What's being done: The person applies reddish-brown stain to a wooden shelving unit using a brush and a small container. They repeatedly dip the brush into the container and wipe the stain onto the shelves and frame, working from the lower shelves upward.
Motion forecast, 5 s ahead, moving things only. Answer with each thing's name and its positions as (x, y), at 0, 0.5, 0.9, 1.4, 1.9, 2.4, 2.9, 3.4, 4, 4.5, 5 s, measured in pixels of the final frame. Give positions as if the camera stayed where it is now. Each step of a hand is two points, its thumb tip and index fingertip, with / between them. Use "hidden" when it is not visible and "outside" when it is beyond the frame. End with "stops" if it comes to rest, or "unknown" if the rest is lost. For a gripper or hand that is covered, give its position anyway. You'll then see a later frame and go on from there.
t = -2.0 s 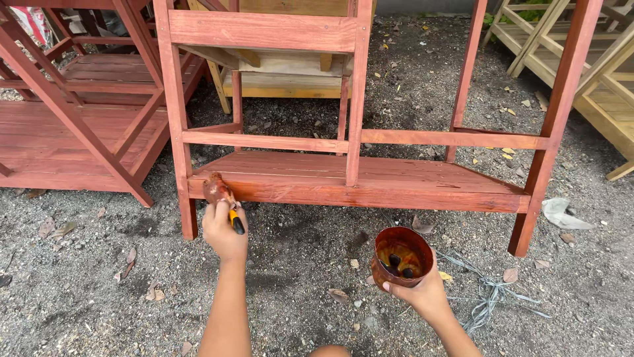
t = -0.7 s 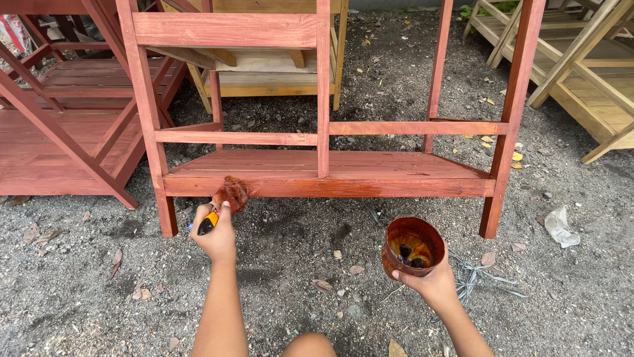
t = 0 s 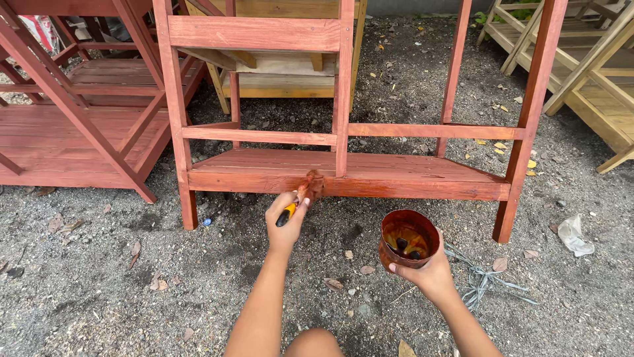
paintbrush with yellow and black handle: (300, 196) (177, 190) (253, 196) (327, 192) (411, 186) (500, 186) (477, 190) (371, 190) (220, 187) (164, 180) (382, 193)
small round stain container: (408, 241) (395, 242) (436, 251) (472, 248) (514, 242) (574, 257) (563, 254) (466, 225) (400, 229) (418, 221) (494, 225)
left hand: (305, 202)/(298, 200) (184, 193)/(176, 196) (265, 199)/(256, 198) (342, 196)/(336, 189) (425, 194)/(419, 183) (517, 195)/(512, 188) (480, 197)/(476, 192) (375, 192)/(368, 192) (225, 189)/(216, 195) (175, 183)/(167, 188) (386, 199)/(383, 190)
right hand: (391, 267)/(419, 226) (379, 267)/(407, 228) (417, 275)/(452, 239) (446, 266)/(490, 240) (482, 253)/(534, 240) (533, 261)/(598, 257) (527, 259)/(587, 256) (440, 243)/(483, 220) (381, 249)/(416, 218) (395, 242)/(434, 213) (471, 247)/(515, 219)

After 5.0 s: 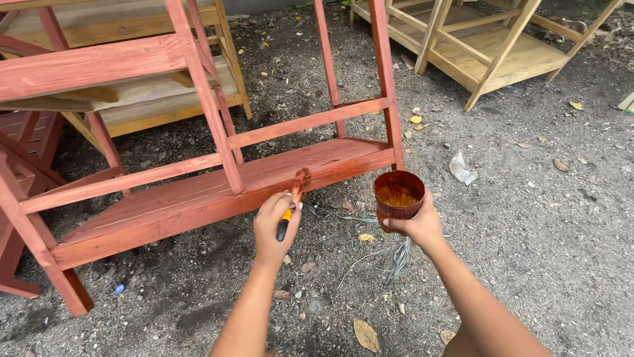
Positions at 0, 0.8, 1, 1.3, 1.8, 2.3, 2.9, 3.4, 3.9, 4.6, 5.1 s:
paintbrush with yellow and black handle: (292, 203) (399, 198) (403, 237) (394, 226) (311, 166) (372, 150) (333, 180) (300, 197) (381, 172) (303, 204) (266, 213)
small round stain container: (398, 196) (460, 195) (454, 191) (438, 197) (410, 193) (409, 213) (412, 204) (404, 210) (420, 207) (401, 203) (383, 221)
left hand: (298, 208)/(291, 200) (405, 207)/(408, 198) (406, 250)/(411, 238) (398, 230)/(395, 223) (323, 161)/(309, 156) (376, 155)/(379, 148) (328, 185)/(335, 178) (303, 202)/(304, 194) (379, 172)/(382, 167) (309, 205)/(306, 200) (267, 211)/(267, 211)
right hand: (386, 222)/(412, 185) (445, 214)/(468, 187) (442, 212)/(463, 185) (428, 217)/(445, 190) (407, 217)/(417, 183) (403, 237)/(416, 201) (404, 229)/(418, 193) (396, 235)/(412, 198) (419, 230)/(426, 195) (402, 226)/(405, 192) (381, 247)/(387, 208)

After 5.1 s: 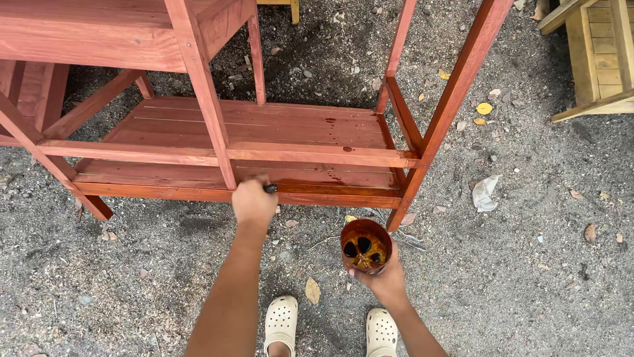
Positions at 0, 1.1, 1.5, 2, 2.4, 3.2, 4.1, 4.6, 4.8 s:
paintbrush with yellow and black handle: (266, 187) (280, 191) (270, 187) (264, 196) (260, 197) (269, 185) (206, 237) (226, 196) (234, 194)
small round stain container: (366, 247) (364, 238) (362, 242) (356, 237) (361, 234) (367, 242) (333, 240) (327, 235) (327, 228)
left hand: (268, 186)/(269, 185) (285, 196)/(282, 185) (274, 191)/(278, 181) (268, 200)/(269, 193) (273, 203)/(272, 197) (262, 185)/(259, 178) (209, 233)/(201, 235) (227, 190)/(227, 201) (240, 189)/(239, 200)
right hand: (349, 271)/(377, 234) (345, 263)/(377, 224) (344, 267)/(372, 227) (337, 264)/(366, 224) (342, 259)/(371, 221) (347, 267)/(379, 229) (315, 266)/(342, 226) (313, 265)/(335, 222) (315, 257)/(333, 214)

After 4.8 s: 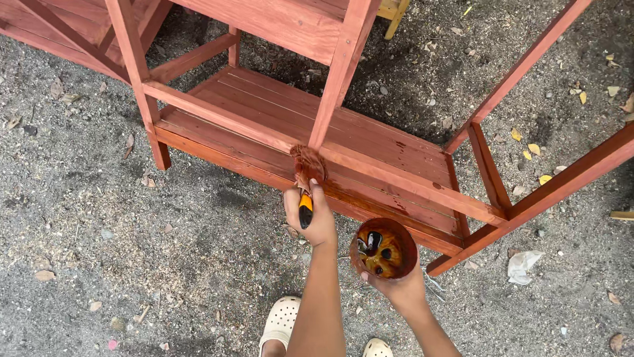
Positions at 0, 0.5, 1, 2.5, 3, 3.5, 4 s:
paintbrush with yellow and black handle: (307, 186) (302, 186) (304, 185) (301, 218) (277, 183) (288, 175) (285, 175)
small round stain container: (383, 250) (392, 245) (389, 251) (373, 258) (352, 242) (341, 237) (339, 240)
left hand: (314, 184)/(310, 193) (310, 184)/(307, 194) (311, 189)/(305, 198) (306, 224)/(300, 217) (272, 173)/(276, 177) (295, 172)/(291, 169) (292, 176)/(286, 171)
right hand: (363, 275)/(392, 238) (371, 270)/(393, 236) (367, 276)/(399, 240) (345, 279)/(380, 250) (323, 261)/(361, 233) (312, 256)/(350, 229) (314, 258)/(350, 231)

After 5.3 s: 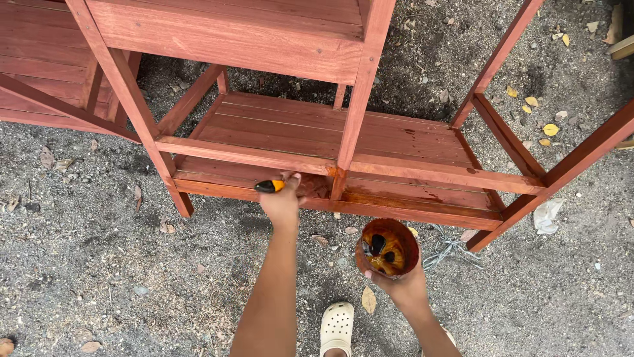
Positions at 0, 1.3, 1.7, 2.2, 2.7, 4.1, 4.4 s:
paintbrush with yellow and black handle: (290, 185) (295, 197) (326, 232) (280, 231) (417, 239) (169, 215) (288, 214)
small round stain container: (386, 249) (393, 241) (420, 222) (435, 247) (501, 240) (449, 280) (476, 311)
left hand: (294, 174)/(288, 176) (301, 194)/(297, 196) (329, 236)/(325, 220) (288, 230)/(281, 228) (423, 242)/(416, 230) (176, 210)/(169, 215) (297, 214)/(292, 213)
right hand: (366, 273)/(395, 239) (373, 266)/(401, 228) (397, 249)/(430, 212) (415, 272)/(435, 240) (478, 265)/(502, 237) (422, 289)/(484, 283) (445, 317)/(510, 316)

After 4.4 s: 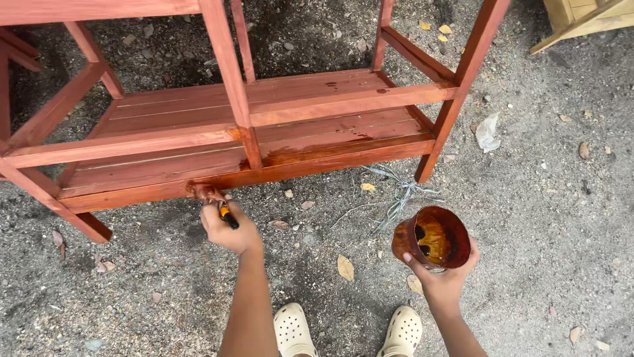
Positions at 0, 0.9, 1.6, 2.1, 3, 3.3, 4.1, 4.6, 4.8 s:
paintbrush with yellow and black handle: (216, 203) (377, 189) (278, 200) (404, 184) (233, 211) (137, 231) (338, 214) (410, 180) (393, 183)
small round stain container: (433, 239) (471, 240) (419, 241) (431, 249) (403, 233) (406, 247) (419, 246) (460, 228) (466, 221)
left hand: (226, 200)/(221, 201) (378, 204)/(385, 201) (284, 213)/(289, 206) (405, 202)/(408, 205) (229, 230)/(232, 226) (165, 243)/(163, 236) (337, 232)/(342, 233) (414, 195)/(417, 198) (396, 196)/(400, 200)
right hand: (406, 256)/(464, 233) (443, 257)/(490, 234) (391, 258)/(438, 236) (402, 262)/(443, 245) (373, 250)/(414, 227) (377, 267)/(416, 238) (394, 268)/(437, 236) (437, 250)/(477, 220) (440, 242)/(478, 213)

